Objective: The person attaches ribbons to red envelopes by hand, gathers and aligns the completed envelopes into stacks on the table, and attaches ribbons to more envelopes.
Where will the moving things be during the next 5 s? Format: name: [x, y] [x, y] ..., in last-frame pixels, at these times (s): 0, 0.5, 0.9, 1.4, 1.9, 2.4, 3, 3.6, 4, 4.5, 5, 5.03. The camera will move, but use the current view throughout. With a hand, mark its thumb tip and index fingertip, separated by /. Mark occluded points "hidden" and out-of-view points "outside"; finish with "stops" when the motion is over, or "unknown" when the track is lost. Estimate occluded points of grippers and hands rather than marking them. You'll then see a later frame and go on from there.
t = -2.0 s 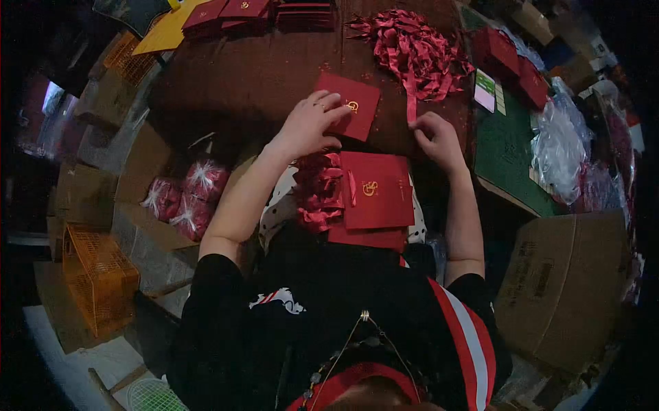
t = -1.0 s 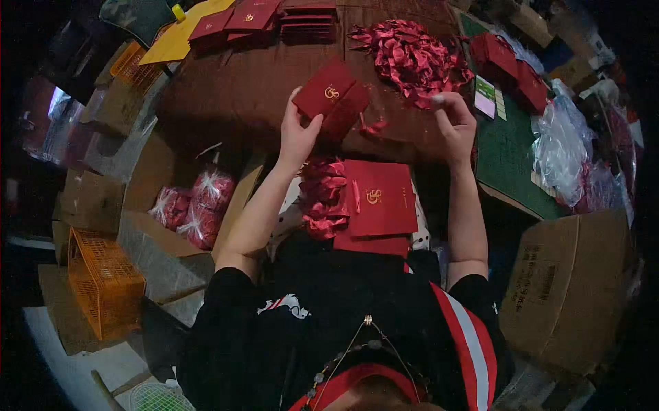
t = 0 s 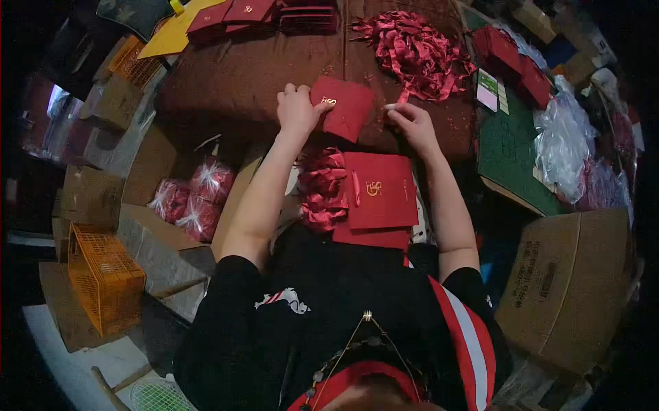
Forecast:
red envelope with gold logo: [341, 108] [342, 107] [340, 107] [335, 105] [336, 105] [341, 108] [359, 115] [364, 122] [363, 124] stops
red satin ribbon: [399, 103] [398, 110] [493, 152] [514, 215] hidden hidden hidden hidden hidden hidden hidden hidden
red satin ribbon: hidden hidden hidden hidden hidden hidden [416, 82] [408, 86] [411, 90] stops
left hand: [330, 105]/[305, 91] [329, 105]/[304, 90] [330, 106]/[306, 92] [324, 104]/[302, 91] [325, 105]/[302, 91] [326, 106]/[306, 90] [341, 108]/[324, 97] [353, 108]/[341, 95] stops
right hand: [390, 112]/[387, 109] [398, 107]/[398, 99] [519, 162]/[514, 148] [523, 214]/[521, 206] [479, 215]/[486, 214] [447, 122]/[446, 117] [417, 85]/[420, 81] [363, 94]/[366, 91] [359, 99]/[362, 96] [358, 97]/[362, 98] [356, 104]/[362, 102] [356, 104]/[361, 102]

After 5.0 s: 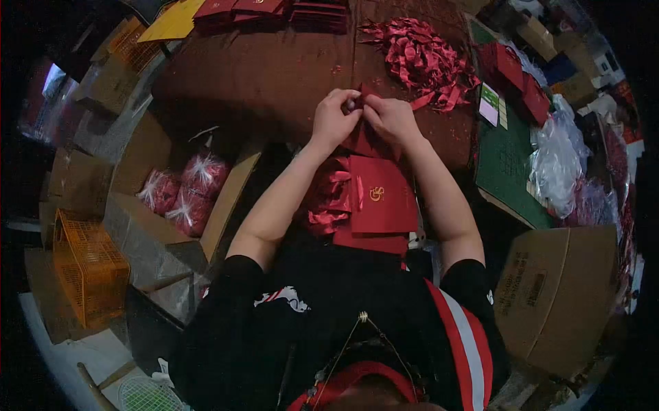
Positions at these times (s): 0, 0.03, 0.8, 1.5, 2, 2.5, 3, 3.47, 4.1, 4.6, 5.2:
red envelope with gold logo: [369, 132] [369, 132] [371, 136] [376, 134] [380, 133] [388, 131] [384, 110] [389, 105] [391, 111] [389, 116] [383, 118]
red satin ribbon: [420, 103] [420, 103] [423, 108] [425, 105] [354, 103] [370, 108] [365, 88] [359, 86] [356, 88] [352, 92] [364, 102]
left hand: [359, 110]/[356, 95] [359, 110]/[356, 96] [359, 114]/[362, 100] [357, 110]/[359, 98] [330, 95]/[327, 77] [371, 145]/[364, 119] [366, 120]/[350, 100] [365, 128]/[353, 109] [357, 122]/[359, 110] [354, 118]/[354, 115] [353, 136]/[360, 109]
right hand: [365, 108]/[370, 106] [365, 108]/[369, 106] [372, 114]/[369, 103] [371, 112]/[377, 104] [378, 115]/[386, 97] [423, 98]/[433, 109] [391, 110]/[392, 104] [373, 118]/[377, 114] [371, 116]/[376, 111] [366, 123]/[372, 116] [387, 104]/[383, 104]

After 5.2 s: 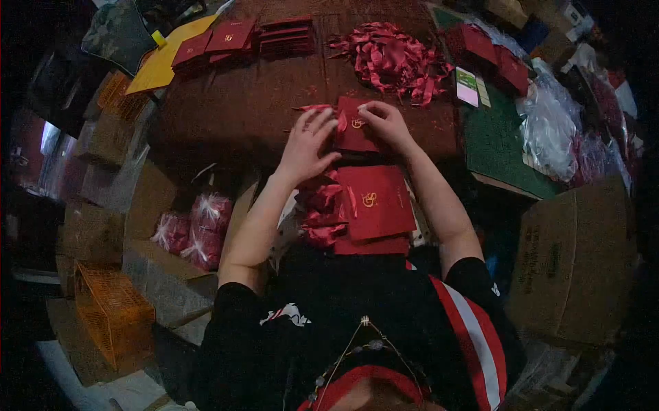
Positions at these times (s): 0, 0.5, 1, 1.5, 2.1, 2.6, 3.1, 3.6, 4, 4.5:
red envelope with gold logo: [360, 126] [347, 117] [353, 136] [350, 137] [351, 137] [356, 140] [360, 143] [365, 147] [356, 145] [361, 147]
red satin ribbon: hidden [382, 79] [357, 78] [358, 89] [358, 82] [358, 83] [361, 83] [363, 84] [362, 84] [364, 102]
left hand: [335, 149]/[335, 122] [313, 111]/[309, 103] [346, 100]/[337, 88] [338, 131]/[325, 111] [343, 134]/[329, 111] [339, 133]/[330, 113] [346, 132]/[331, 113] [346, 137]/[337, 116] [340, 125]/[347, 117] [327, 124]/[327, 121]
right hand: [362, 112]/[359, 112] [389, 92]/[381, 87] [359, 99]/[360, 93] [351, 116]/[352, 111] [345, 117]/[343, 98] [339, 114]/[338, 102] [346, 116]/[344, 98] [342, 113]/[342, 100] [349, 119]/[354, 101] [359, 132]/[367, 103]

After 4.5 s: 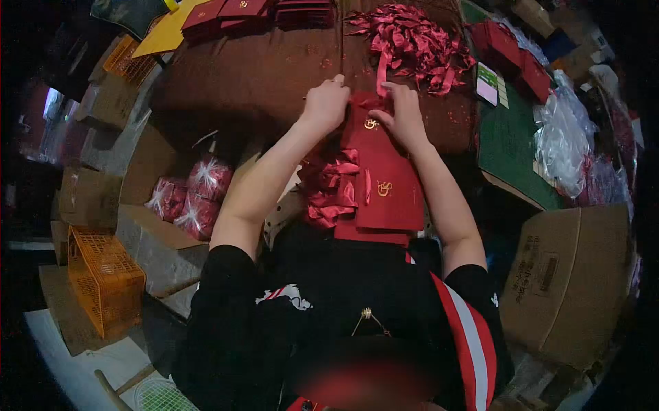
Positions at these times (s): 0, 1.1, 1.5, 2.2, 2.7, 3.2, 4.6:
red envelope with gold logo: [373, 128] [386, 108] [374, 96] [377, 90] [372, 92] [380, 90] [378, 93]
red satin ribbon: [381, 82] [373, 82] [361, 79] [358, 77] [356, 79] [355, 80] [355, 88]
left hand: [339, 100]/[339, 97] [367, 116]/[362, 97] [361, 112]/[338, 93] [359, 117]/[344, 97] [357, 120]/[346, 98] [353, 119]/[346, 98] [299, 90]/[299, 93]
right hand: [372, 112]/[385, 84] [406, 50]/[397, 47] [379, 95]/[379, 92] [365, 106]/[368, 103] [360, 108]/[363, 103] [357, 105]/[363, 104] [385, 90]/[390, 87]

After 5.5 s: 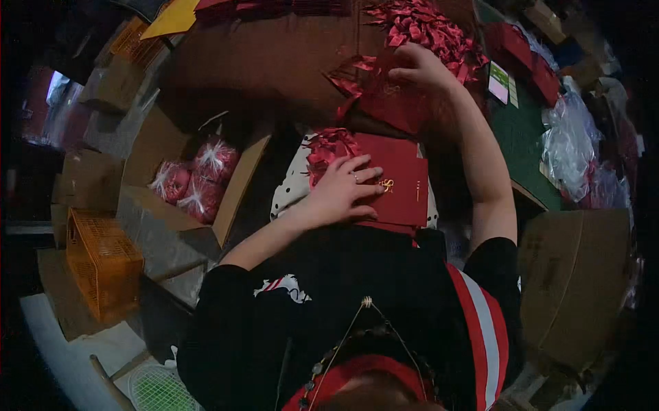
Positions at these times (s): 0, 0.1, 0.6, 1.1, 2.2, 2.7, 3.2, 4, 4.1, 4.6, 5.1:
red envelope with gold logo: [396, 98] [398, 97] [394, 169] [390, 169] [389, 184] hidden hidden hidden hidden hidden hidden
stack of red envelopes with ribbons: [381, 182] [381, 183] [382, 188] [378, 182] [381, 186] [377, 75] [370, 58] [363, 49] [365, 44] [364, 42] [372, 30]
left hand: [373, 215]/[381, 188] [373, 215]/[379, 188] [362, 209]/[363, 194] [313, 186]/[310, 175] [317, 186]/[314, 173] [343, 150]/[304, 95] [343, 74]/[334, 55] [353, 67]/[325, 32] [362, 68]/[338, 26] [363, 76]/[334, 38] [353, 46]/[346, 32]
right hand: [390, 71]/[394, 52] [400, 66]/[398, 50] [380, 153]/[380, 139] [377, 162]/[373, 128] [389, 170]/[375, 149] [416, 75]/[408, 67] [382, 96]/[372, 83] [381, 29]/[389, 6] [381, 38]/[379, 9] [394, 3]/[375, 3] [395, 7]/outside

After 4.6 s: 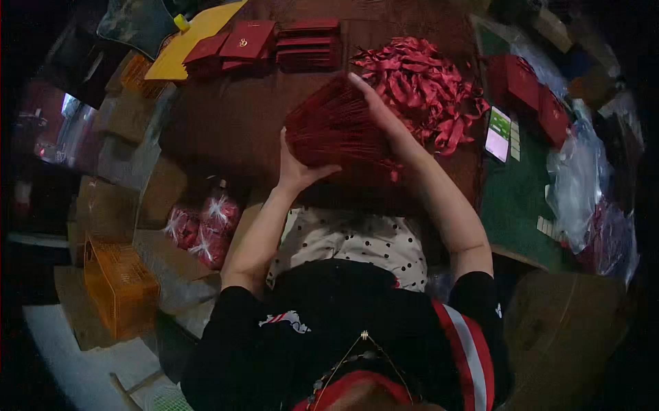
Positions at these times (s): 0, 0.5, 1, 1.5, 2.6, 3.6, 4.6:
stack of red envelopes with ribbons: [340, 125] [347, 104] [351, 113] [349, 107] [352, 110] [367, 118] [520, 196]
left hand: [340, 163]/[309, 121] [327, 133]/[325, 107] [346, 140]/[319, 105] [346, 144]/[313, 105] [352, 146]/[328, 109] [350, 145]/[333, 107] [392, 130]/[395, 108]
right hand: [363, 88]/[350, 74] [369, 85]/[365, 53] [340, 96]/[336, 54] [384, 54]/[349, 62] [393, 73]/[375, 59] [381, 99]/[404, 58] [543, 202]/[535, 179]

